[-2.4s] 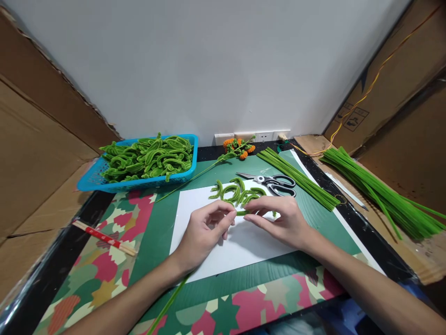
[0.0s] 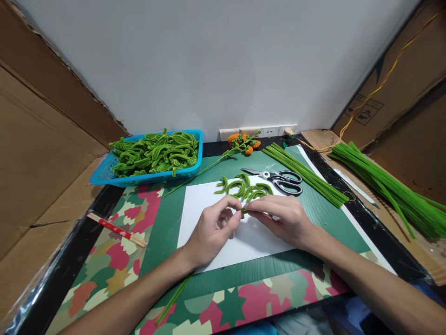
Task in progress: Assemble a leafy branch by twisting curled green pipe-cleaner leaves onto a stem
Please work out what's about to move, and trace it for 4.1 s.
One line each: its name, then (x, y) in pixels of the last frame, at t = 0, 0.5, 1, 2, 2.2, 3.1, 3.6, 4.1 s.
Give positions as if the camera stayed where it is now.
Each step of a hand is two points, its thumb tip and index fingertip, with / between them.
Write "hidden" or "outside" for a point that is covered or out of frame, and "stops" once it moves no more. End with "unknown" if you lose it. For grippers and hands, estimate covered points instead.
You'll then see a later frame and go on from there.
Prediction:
left hand: (242, 213)/(241, 213) (245, 213)/(244, 213) (242, 215)/(244, 213) (241, 216)/(243, 214) (243, 214)/(244, 213) (249, 216)/(244, 219) (251, 220)/(245, 220) (243, 218)/(244, 219)
right hand: (256, 210)/(245, 211) (256, 209)/(249, 211) (249, 213)/(248, 217) (251, 215)/(247, 216) (252, 215)/(248, 217) (258, 215)/(245, 216) (254, 218)/(250, 222) (251, 217)/(247, 215)

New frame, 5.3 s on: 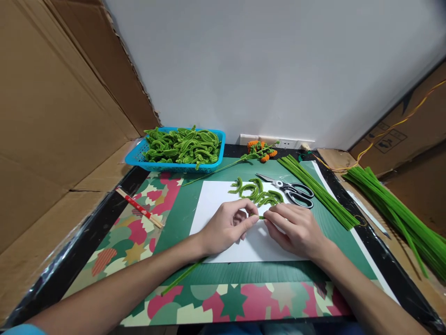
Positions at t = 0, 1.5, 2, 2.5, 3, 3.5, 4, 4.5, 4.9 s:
left hand: (261, 218)/(256, 219) (253, 217)/(258, 219) stops

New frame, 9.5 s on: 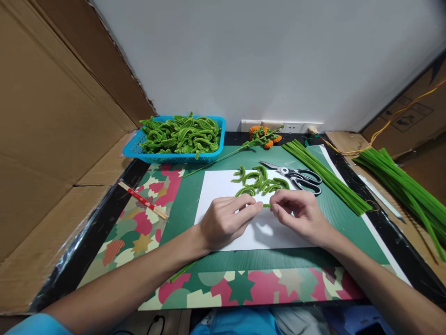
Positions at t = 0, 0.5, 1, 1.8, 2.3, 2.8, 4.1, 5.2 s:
short green pipe-cleaner leaf: (266, 206) (266, 207) (263, 211) (265, 204) (259, 204) (258, 197) (264, 205) (260, 205)
left hand: (256, 210)/(264, 209) (258, 210)/(264, 210) (261, 203)/(255, 215) (264, 200)/(254, 211) (250, 209)/(253, 217) (250, 199)/(253, 203) (256, 210)/(257, 219) (253, 204)/(258, 206)
right hand: (272, 208)/(274, 215) (274, 208)/(273, 214) (271, 211)/(267, 217) (269, 201)/(268, 211) (257, 205)/(262, 212) (259, 199)/(260, 207) (268, 207)/(273, 221) (315, 161)/(311, 168)

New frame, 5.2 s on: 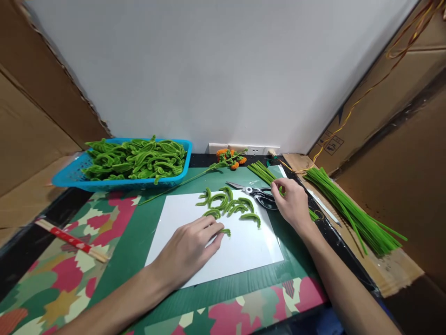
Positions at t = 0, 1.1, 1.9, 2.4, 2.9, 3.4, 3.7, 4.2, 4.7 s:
long green pipe cleaner: hidden hidden (277, 170) (287, 158) (238, 208) (244, 212) (250, 207) (269, 193) (249, 201)
left hand: (221, 232)/(226, 233) (221, 230)/(224, 235) (221, 229)/(225, 235) (218, 229)/(226, 232) (198, 216)/(193, 189) (204, 215)/(214, 216) (207, 217)/(220, 211) (225, 228)/(226, 229) (247, 262)/(241, 270)
right hand: (275, 184)/(273, 190) (283, 191)/(286, 193) (288, 176)/(290, 187) (288, 175)/(287, 187) (263, 204)/(262, 209) (255, 208)/(258, 214) (263, 210)/(264, 224) (276, 198)/(241, 193) (257, 198)/(231, 218)

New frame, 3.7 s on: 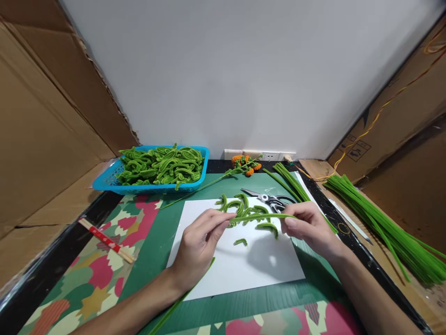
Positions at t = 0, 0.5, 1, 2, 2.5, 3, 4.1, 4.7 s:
long green pipe cleaner: (268, 216) (290, 202) (268, 209) (280, 217) (275, 216) (271, 211) (268, 216) (271, 216)
left hand: (225, 223)/(238, 218) (243, 236)/(244, 236) (267, 276)/(259, 282) (275, 281)/(270, 289) (277, 293)/(267, 303) (273, 285)/(267, 294) (273, 300)/(266, 300) (274, 304)/(266, 297)
right hand: (283, 220)/(284, 235) (299, 209)/(260, 202) (276, 207)/(250, 226) (270, 226)/(252, 256) (268, 229)/(248, 262) (278, 212)/(262, 220) (267, 227)/(270, 227) (275, 213)/(267, 211)

